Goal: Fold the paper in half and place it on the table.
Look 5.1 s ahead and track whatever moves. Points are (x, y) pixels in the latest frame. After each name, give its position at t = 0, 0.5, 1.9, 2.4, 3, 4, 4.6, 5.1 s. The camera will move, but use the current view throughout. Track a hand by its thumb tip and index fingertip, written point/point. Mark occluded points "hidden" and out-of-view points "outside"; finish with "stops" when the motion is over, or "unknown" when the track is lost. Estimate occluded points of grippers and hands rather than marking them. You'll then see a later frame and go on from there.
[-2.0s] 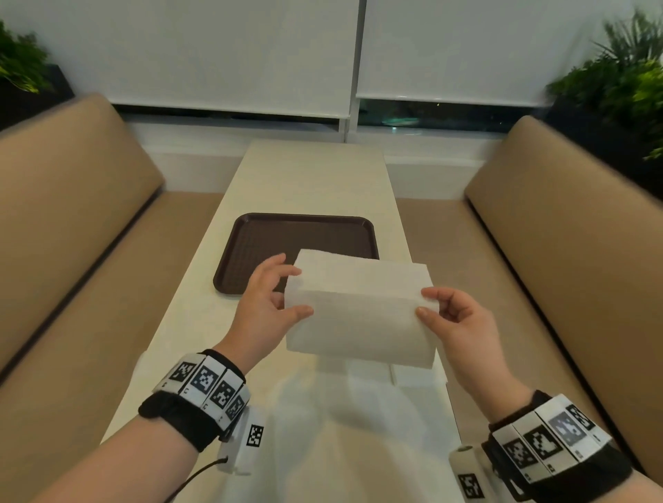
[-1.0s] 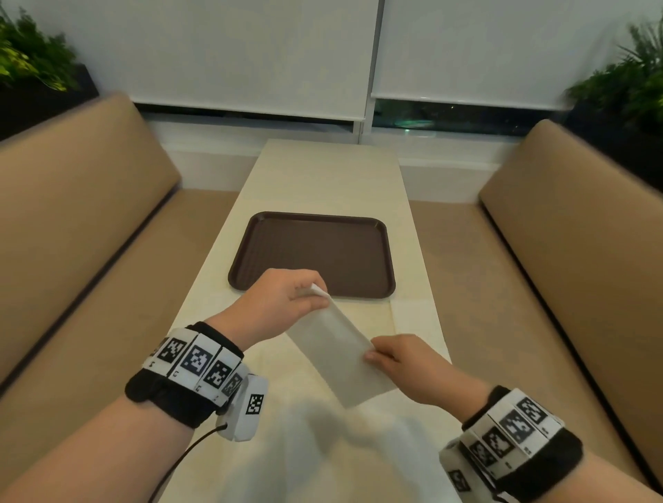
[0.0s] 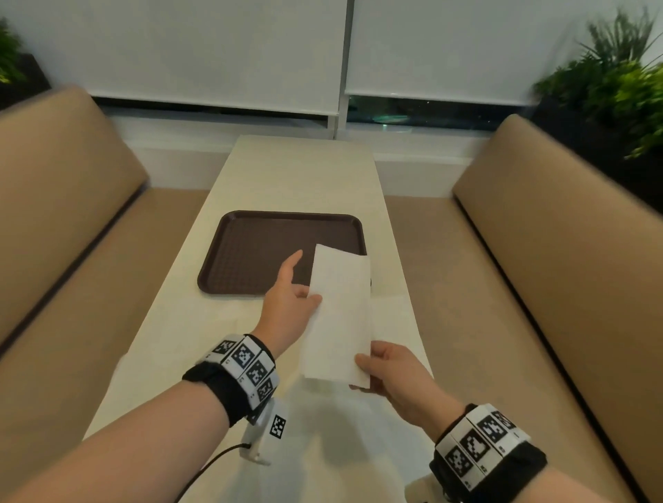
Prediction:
white paper napkin: (339, 316) (361, 312) (415, 316) (411, 320) (386, 358) stops
white paper napkin: hidden hidden hidden hidden hidden (281, 352) (313, 337) (317, 327)
left hand: (320, 293)/(299, 248) (348, 313)/(309, 258) (375, 329)/(377, 326) (377, 327)/(374, 317) (283, 281)/(283, 279) (243, 363)/(241, 347) (274, 334)/(272, 324) (318, 294)/(320, 287)
right hand: (357, 359)/(349, 359) (365, 362)/(373, 373) (415, 334)/(417, 335) (418, 333)/(417, 334) (382, 325)/(381, 322) (325, 358)/(323, 357) (334, 321)/(335, 291) (334, 285)/(320, 247)

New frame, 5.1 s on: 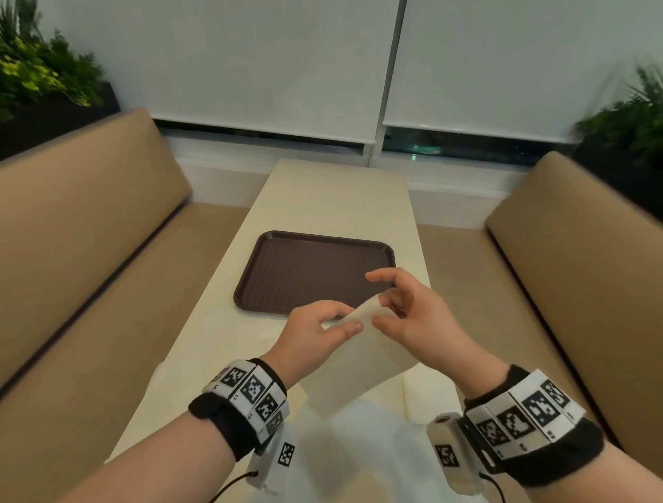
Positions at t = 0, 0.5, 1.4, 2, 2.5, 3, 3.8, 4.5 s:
white paper napkin: (357, 358) (371, 363) (368, 352) (371, 363) (375, 358) (393, 388) (381, 361) (359, 362)
left hand: (358, 324)/(361, 317) (377, 342)/(366, 346) (333, 342)/(332, 342) (355, 342)/(367, 345) (366, 296)/(373, 298) (375, 307)/(380, 298) (346, 320)/(353, 316) (359, 313)/(367, 328)
right hand: (375, 317)/(366, 279) (375, 326)/(370, 324) (423, 312)/(424, 320) (405, 310)/(397, 315) (392, 314)/(395, 338) (391, 314)/(385, 329) (404, 294)/(398, 310) (364, 319)/(365, 317)

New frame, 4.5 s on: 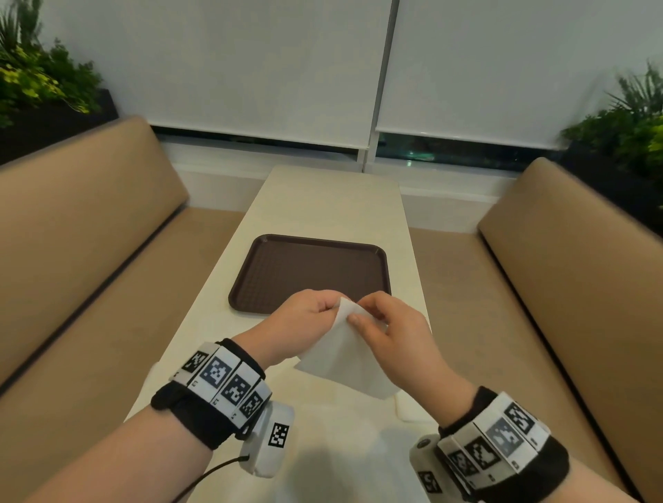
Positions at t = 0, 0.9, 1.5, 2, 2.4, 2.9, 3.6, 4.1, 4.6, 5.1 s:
white paper napkin: (345, 355) (341, 371) (409, 355) (435, 348) (430, 358) (422, 363) (387, 352) stops
left hand: (346, 309)/(354, 323) (325, 295)/(327, 307) (382, 346)/(373, 308) (406, 352)/(397, 334) (402, 362)/(394, 341) (397, 361)/(391, 352) (233, 350)/(237, 355) (258, 375)/(258, 380) (260, 371)/(260, 373) (262, 366)/(259, 356)
right hand: (351, 314)/(352, 313) (386, 403)/(381, 401) (423, 352)/(424, 367) (442, 365)/(442, 365) (434, 370)/(436, 366) (431, 370)/(436, 363) (315, 397)/(322, 388) (292, 383)/(307, 373) (295, 368)/(306, 359) (306, 362)/(304, 348)

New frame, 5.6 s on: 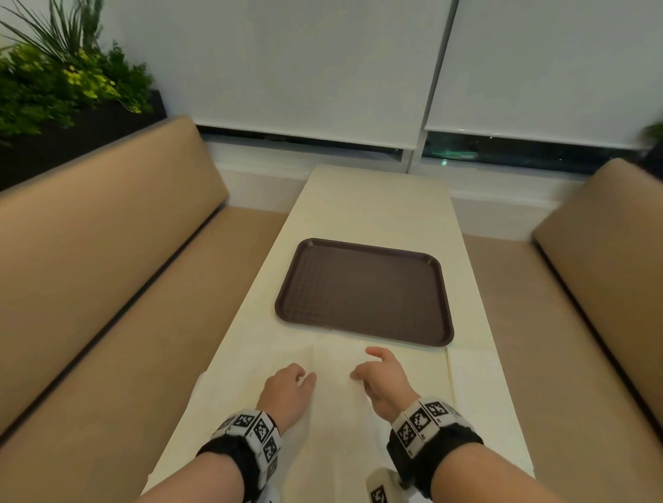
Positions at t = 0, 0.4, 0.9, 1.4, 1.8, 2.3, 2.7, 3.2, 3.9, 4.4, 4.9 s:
white paper napkin: (337, 394) (358, 360) (345, 366) (330, 358) (336, 383) (313, 384) (345, 372) (404, 421) (427, 419) (451, 373) (456, 377)
white paper napkin: hidden (389, 292) (377, 300) (370, 346) (358, 320) (303, 334) (306, 313) (305, 348) stops
left hand: (312, 370)/(304, 372) (337, 319)/(340, 331) (342, 352)/(347, 359) (309, 331)/(311, 341) (322, 355)/(322, 368) (303, 360)/(305, 369) (325, 340)/(326, 354) (393, 382)/(397, 397) (434, 394)/(426, 398) (396, 338)/(401, 348) (451, 324)/(446, 330)
right hand: (354, 377)/(362, 351) (371, 332)/(373, 303) (356, 326)/(357, 338) (374, 388)/(368, 379) (354, 432)/(334, 396) (333, 425)/(302, 380) (353, 407)/(328, 371) (424, 413)/(417, 393) (447, 403)/(452, 404) (507, 351)/(508, 360) (489, 371)/(482, 351)

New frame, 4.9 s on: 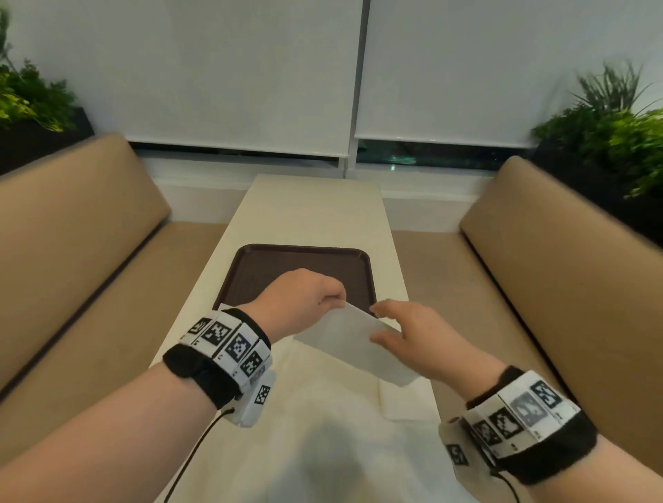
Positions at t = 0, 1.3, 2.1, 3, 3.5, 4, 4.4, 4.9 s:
white paper napkin: (354, 342) (417, 353) (408, 360) (399, 401) stops
white paper napkin: (240, 344) (240, 344) (240, 344) (240, 344) (227, 344) (280, 324) (335, 337) (372, 336)
left hand: (341, 297)/(340, 303) (379, 358)/(392, 353) (381, 361)/(381, 355) (276, 371)/(266, 363) (262, 357)/(263, 361) (274, 302)/(271, 312) (333, 314)/(332, 321) (344, 325)/(342, 335)
right hand: (371, 330)/(369, 316) (429, 366)/(430, 368) (420, 362)/(423, 357) (310, 396)/(310, 397) (310, 393)/(307, 394) (344, 327)/(349, 323) (367, 307)/(339, 316) (394, 305)/(378, 301)

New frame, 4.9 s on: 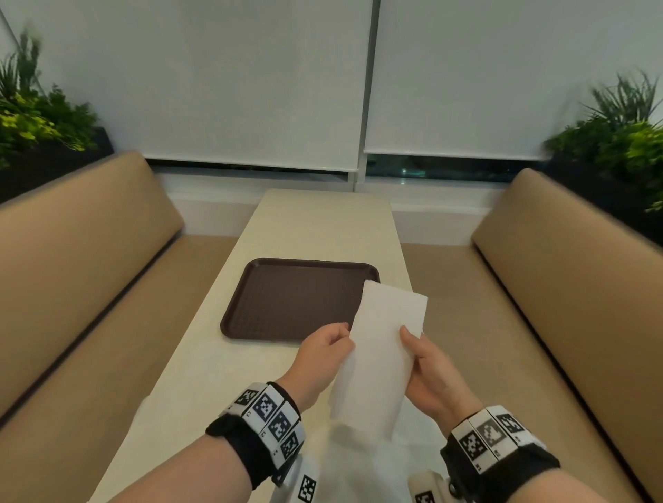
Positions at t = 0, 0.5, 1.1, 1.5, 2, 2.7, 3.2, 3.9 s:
white paper napkin: (379, 358) (371, 355) (377, 388) (352, 365) (367, 371) (418, 389) (410, 397) (413, 394)
left hand: (351, 346)/(348, 356) (344, 337)/(342, 336) (369, 320)/(370, 316) (327, 309)/(326, 316) (375, 328)/(370, 331) (307, 403)/(306, 406) (308, 408)/(307, 411) (301, 423)/(294, 398)
right hand: (402, 325)/(386, 320) (393, 325)/(378, 320) (363, 334)/(359, 349) (398, 376)/(407, 396) (388, 359)/(383, 365) (442, 369)/(438, 372) (431, 377)/(436, 375) (320, 452)/(329, 424)

